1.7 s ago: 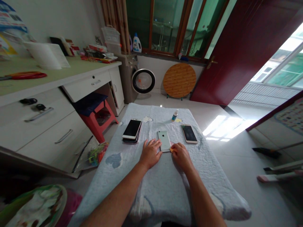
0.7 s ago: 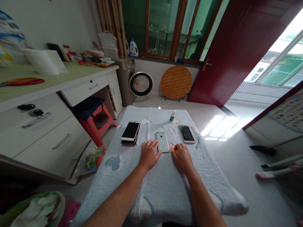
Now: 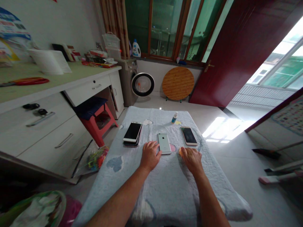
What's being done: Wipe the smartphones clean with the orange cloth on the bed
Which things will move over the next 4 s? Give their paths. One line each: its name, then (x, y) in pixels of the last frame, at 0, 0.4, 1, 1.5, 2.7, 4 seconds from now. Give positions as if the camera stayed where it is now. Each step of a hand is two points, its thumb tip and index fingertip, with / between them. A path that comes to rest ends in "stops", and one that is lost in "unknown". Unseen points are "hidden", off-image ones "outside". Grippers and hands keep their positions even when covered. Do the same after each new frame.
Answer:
silver smartphone with black front: (164, 143) (164, 143) (164, 140) (164, 142) (162, 142) (187, 133)
left hand: (160, 151)/(160, 145) (155, 147)/(158, 142) stops
right hand: (182, 149)/(181, 153) (175, 149)/(177, 144) (164, 150)/(164, 147) (171, 147)/(169, 141) (160, 148)/(165, 141) (185, 136)/(191, 130)

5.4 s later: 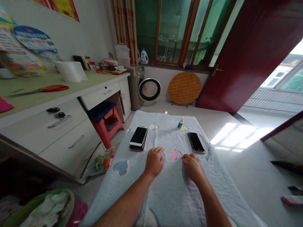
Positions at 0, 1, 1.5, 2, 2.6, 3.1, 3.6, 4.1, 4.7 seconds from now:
orange cloth: (185, 160) (175, 155) (175, 155) (177, 155) (180, 154) (177, 155) (173, 150) (170, 152) (170, 146)
white-framed smartphone: (139, 136) (140, 136) (139, 136) (164, 145) (165, 150) stops
left hand: (162, 156)/(165, 150) (144, 143)/(135, 135) (142, 140)/(135, 132) (164, 153)/(158, 140) (170, 161)/(161, 146) (172, 163)/(163, 148) (170, 161)/(164, 148) (169, 160)/(165, 149) (171, 163)/(165, 149)
right hand: (187, 162)/(182, 159) (175, 157)/(174, 153) (178, 157)/(173, 153) (180, 157)/(178, 149) (180, 156)/(179, 155) (179, 160)/(177, 157) (175, 154)/(172, 151) (172, 158)/(168, 156) (172, 149)/(168, 148)

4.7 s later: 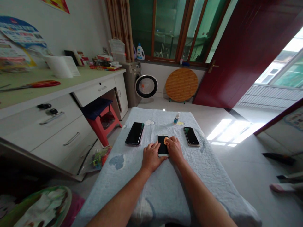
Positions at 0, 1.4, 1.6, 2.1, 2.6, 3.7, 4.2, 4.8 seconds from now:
orange cloth: (166, 141) (168, 145) (168, 149) (165, 143) (164, 143) (162, 151) (161, 158) (160, 160)
white-framed smartphone: (163, 145) (163, 145) (164, 145) (163, 144) (163, 144) (163, 146) (162, 151) (162, 153)
left hand: (167, 156)/(161, 143) (167, 156)/(161, 143) (167, 155)/(161, 143) (166, 155)/(161, 143) (164, 154)/(161, 143) (159, 155)/(160, 145) (157, 162)/(159, 150) (158, 164)/(159, 152)
right hand: (168, 143)/(164, 143) (171, 149)/(166, 148) (170, 154)/(165, 154) (166, 145)/(163, 146) (166, 148)/(162, 146) (163, 152)/(160, 154) (162, 159)/(159, 161) (162, 161)/(158, 163)

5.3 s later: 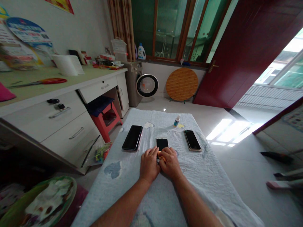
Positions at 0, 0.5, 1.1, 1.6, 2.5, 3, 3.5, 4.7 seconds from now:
orange cloth: (160, 156) (161, 158) (161, 160) (156, 166) (155, 168) (156, 168) (155, 169) (158, 166)
white-framed smartphone: (162, 148) (163, 150) (162, 152) (159, 157) (158, 160) stops
left hand: (156, 160)/(159, 149) (156, 163)/(159, 151) (156, 163)/(159, 152) (152, 170)/(156, 156) (151, 173)/(155, 159) (151, 174)/(155, 159) (152, 174)/(155, 159) (158, 175)/(156, 160)
right hand: (162, 159)/(158, 159) (163, 161)/(159, 161) (162, 161)/(159, 162) (158, 168)/(155, 168) (157, 172)/(153, 171) (157, 171)/(153, 170) (157, 172)/(153, 171) (159, 167)/(155, 166)

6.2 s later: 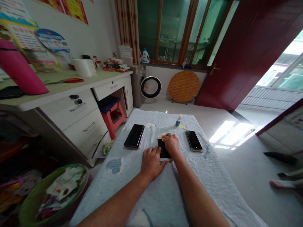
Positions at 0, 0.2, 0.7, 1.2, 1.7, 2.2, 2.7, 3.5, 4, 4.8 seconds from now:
orange cloth: (163, 137) (168, 138) (161, 137) (165, 136) (159, 136) (166, 135) (163, 137) (158, 136) (168, 137) (172, 152)
right hand: (164, 139)/(162, 140) (169, 139)/(166, 140) (161, 138)/(159, 140) (165, 138)/(163, 139) (159, 139)/(157, 140) (166, 137)/(164, 139) (164, 138)/(162, 139) (158, 139)/(157, 140) (169, 138)/(167, 140) (171, 156)/(171, 162)

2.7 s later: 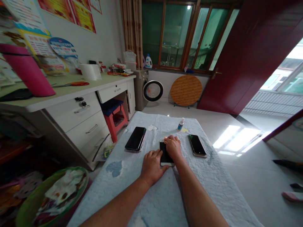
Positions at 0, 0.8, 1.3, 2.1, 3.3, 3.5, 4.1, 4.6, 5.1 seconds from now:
orange cloth: (165, 140) (160, 139) (170, 141) (174, 156) (169, 150) (169, 143) (160, 149) (165, 154) (160, 143)
left hand: (169, 166)/(165, 152) (168, 166)/(165, 153) (169, 166)/(164, 151) (169, 166)/(163, 151) (167, 166)/(163, 151) (167, 167)/(163, 151) (166, 166)/(158, 142) (166, 166)/(161, 145) (167, 167)/(162, 148)
right hand: (166, 141)/(164, 142) (160, 142)/(158, 143) (171, 141)/(169, 144) (173, 161)/(173, 167) (168, 151)/(167, 155) (170, 143)/(167, 146) (164, 151)/(160, 156) (166, 155)/(165, 161) (161, 143)/(159, 147)

